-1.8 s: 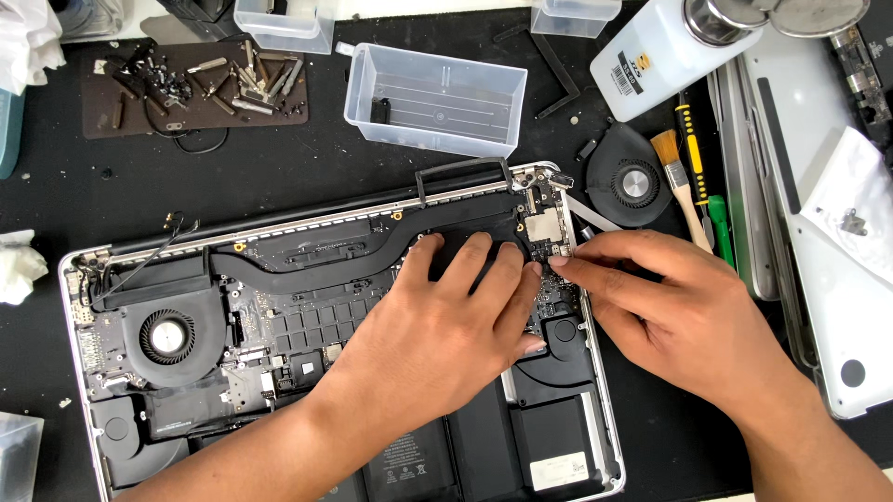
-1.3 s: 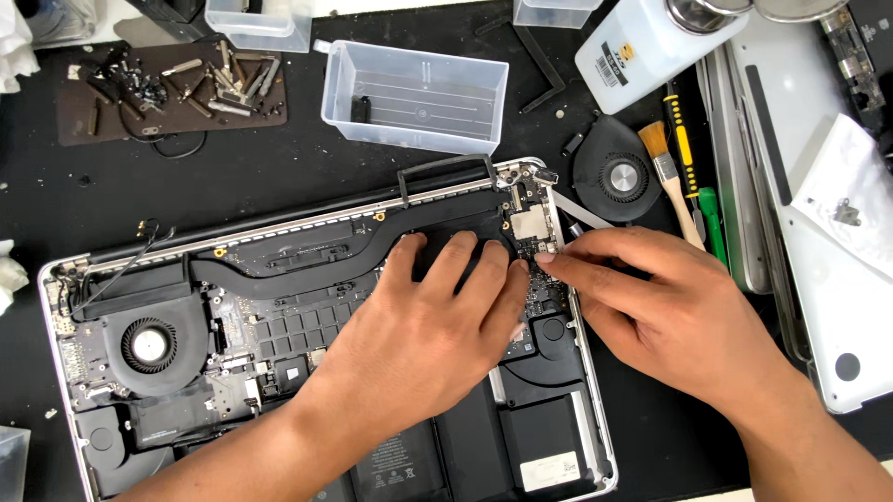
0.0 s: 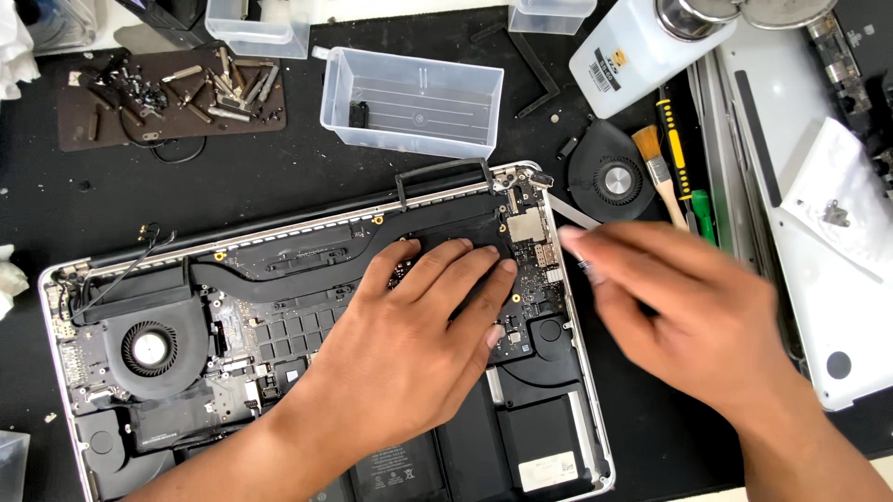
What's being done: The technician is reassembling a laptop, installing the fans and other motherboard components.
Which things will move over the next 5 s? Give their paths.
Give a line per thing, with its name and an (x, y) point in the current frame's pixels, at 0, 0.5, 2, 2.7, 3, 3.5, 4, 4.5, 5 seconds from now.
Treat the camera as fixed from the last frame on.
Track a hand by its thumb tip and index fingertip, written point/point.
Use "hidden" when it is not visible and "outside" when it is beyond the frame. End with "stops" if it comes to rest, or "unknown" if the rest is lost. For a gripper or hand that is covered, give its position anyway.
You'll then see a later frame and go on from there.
silver metal tweezers: (583, 220) (583, 220) (613, 366) (586, 367) (582, 390) (575, 402) (566, 398) (559, 396) (558, 402)
right hand: (602, 266)/(574, 244) (664, 249)/(649, 212) (647, 358)/(605, 295) (601, 363)/(573, 348) (590, 384)/(549, 354) (572, 368)/(556, 387) (560, 366)/(548, 384) (553, 367)/(546, 383) (546, 367)/(541, 385)

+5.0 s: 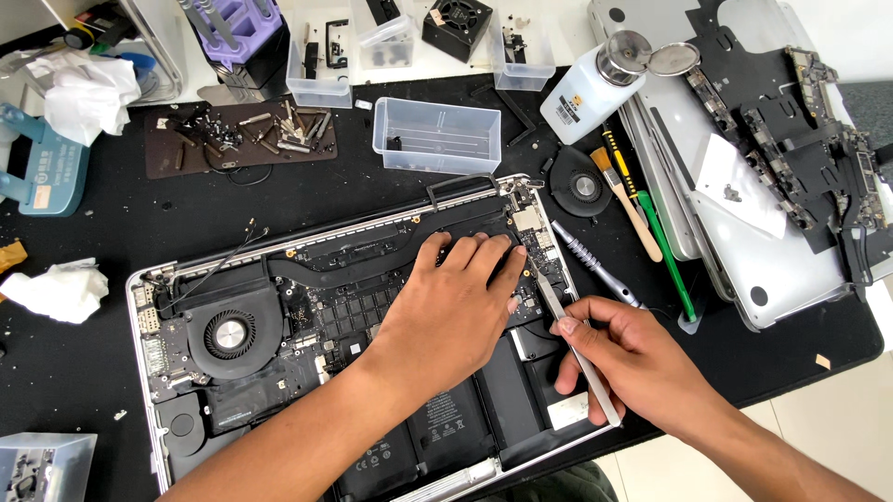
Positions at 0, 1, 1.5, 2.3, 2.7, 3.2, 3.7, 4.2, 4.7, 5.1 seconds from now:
silver metal tweezers: (575, 342) (574, 341) (576, 342) (572, 342) (573, 339) (574, 340) (574, 340) (574, 341) (582, 339) (600, 215)
right hand: (559, 324)/(556, 342) (561, 320)/(559, 343) (563, 317)/(557, 342) (554, 325)/(557, 345) (559, 323)/(560, 346) (561, 322)/(563, 346) (561, 322)/(562, 347) (561, 322)/(563, 345) (569, 325)/(569, 347) (592, 254)/(595, 243)

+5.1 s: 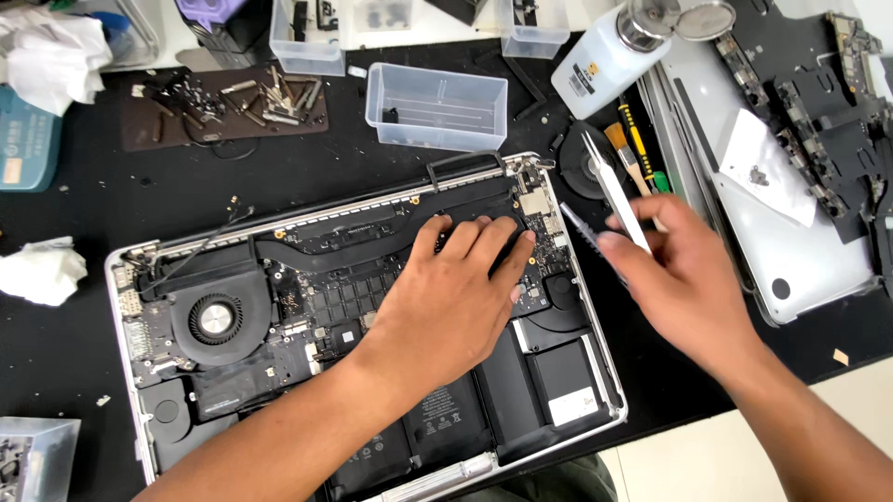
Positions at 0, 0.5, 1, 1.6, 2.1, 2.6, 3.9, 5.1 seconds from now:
silver metal tweezers: (617, 198) (583, 176) (579, 176) (592, 165) (572, 174) (582, 169) (462, 202) (294, 266)
left hand: (515, 296)/(527, 234) (513, 297)/(521, 230) (516, 294)/(524, 231) (509, 291)/(522, 234) (508, 289)/(523, 233) (505, 290)/(525, 236) outside/(59, 500) (166, 378)/(192, 361)
right hand: (605, 240)/(609, 228) (548, 233)/(582, 208) (547, 233)/(579, 205) (573, 219)/(587, 198) (543, 233)/(572, 203) (557, 228)/(574, 198) (473, 242)/(454, 213) (289, 323)/(289, 287)

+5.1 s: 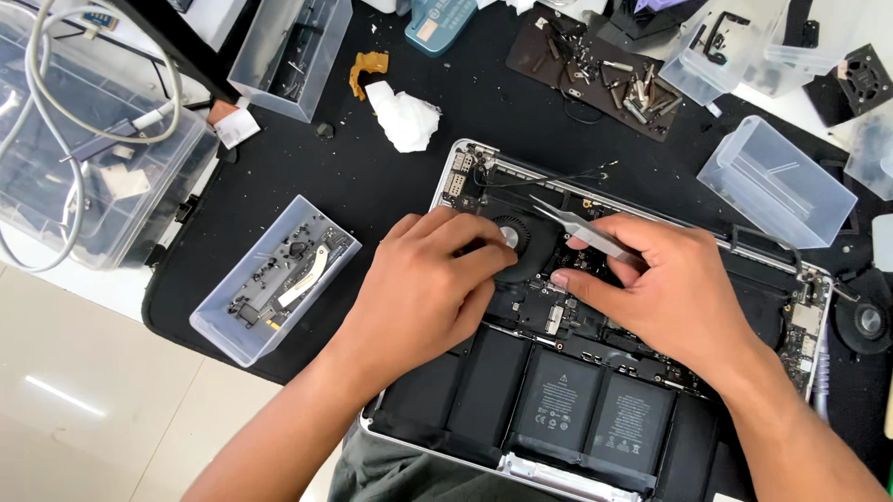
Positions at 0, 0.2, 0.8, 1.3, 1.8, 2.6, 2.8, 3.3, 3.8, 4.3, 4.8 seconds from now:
silver metal tweezers: (596, 237) (593, 238) (584, 245) (618, 236) (617, 239) (590, 226) (583, 235) (571, 238) stops
left hand: (483, 264)/(509, 264) (492, 271)/(510, 261) (524, 276)/(518, 242) (527, 281)/(510, 248) (533, 277)/(510, 243) (504, 266)/(509, 235) (505, 269)/(505, 234) (497, 267)/(499, 230) stops
right hand: (558, 278)/(572, 250) (555, 278)/(570, 241) (558, 273)/(576, 246) (577, 253)/(584, 237) (574, 258)/(573, 235) (560, 253)/(561, 230) (555, 253)/(557, 230) (548, 250)/(557, 234) (545, 253)/(563, 237) (546, 256)/(565, 237) (552, 259)/(565, 238)

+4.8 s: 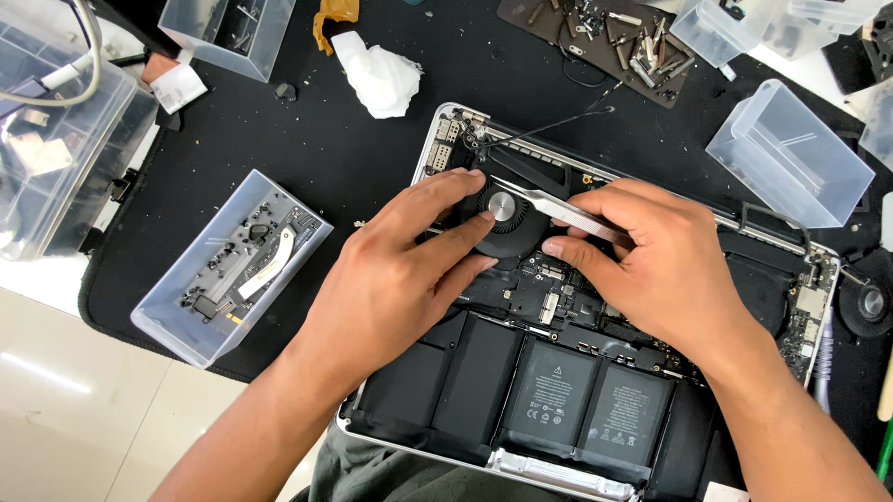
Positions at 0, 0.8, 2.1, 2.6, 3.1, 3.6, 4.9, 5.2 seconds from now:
silver metal tweezers: (572, 216) (567, 233) (567, 229) (566, 230) (563, 226) (562, 223) (565, 229) (557, 236)
right hand: (548, 243)/(563, 220) (550, 250)/(558, 233) (550, 244)/(561, 231) (551, 247)/(559, 232) (548, 245)/(560, 231) (548, 243)/(559, 230) (558, 241)/(560, 232) (585, 237)/(563, 226)

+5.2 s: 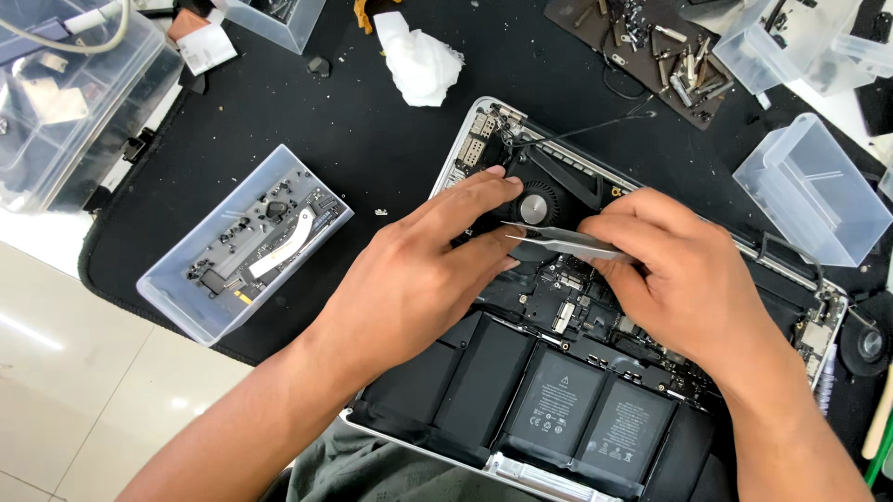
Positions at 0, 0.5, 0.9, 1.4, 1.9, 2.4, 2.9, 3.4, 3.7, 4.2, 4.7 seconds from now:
silver metal tweezers: (578, 245) (575, 242) (576, 239) (579, 252) (587, 248) (588, 249) (589, 246) (716, 222) outside outside (866, 441)
left hand: (507, 257)/(513, 237) (506, 256)/(515, 234) (504, 259)/(467, 249) (510, 255)/(485, 251) (543, 288)/(517, 266) (557, 324)/(560, 269) (557, 304)/(564, 269) (563, 317)/(573, 273) (666, 332)/(674, 291) (756, 286)/(764, 260) (726, 239)/(739, 222)
right hand: (605, 250)/(585, 236) (621, 247)/(577, 233) (607, 245)/(577, 235) (595, 262)/(576, 249) (587, 261)/(574, 246) (589, 260)/(572, 252) (591, 259)/(569, 252) (692, 253)/(677, 219) outside outside (857, 466)/(874, 499)

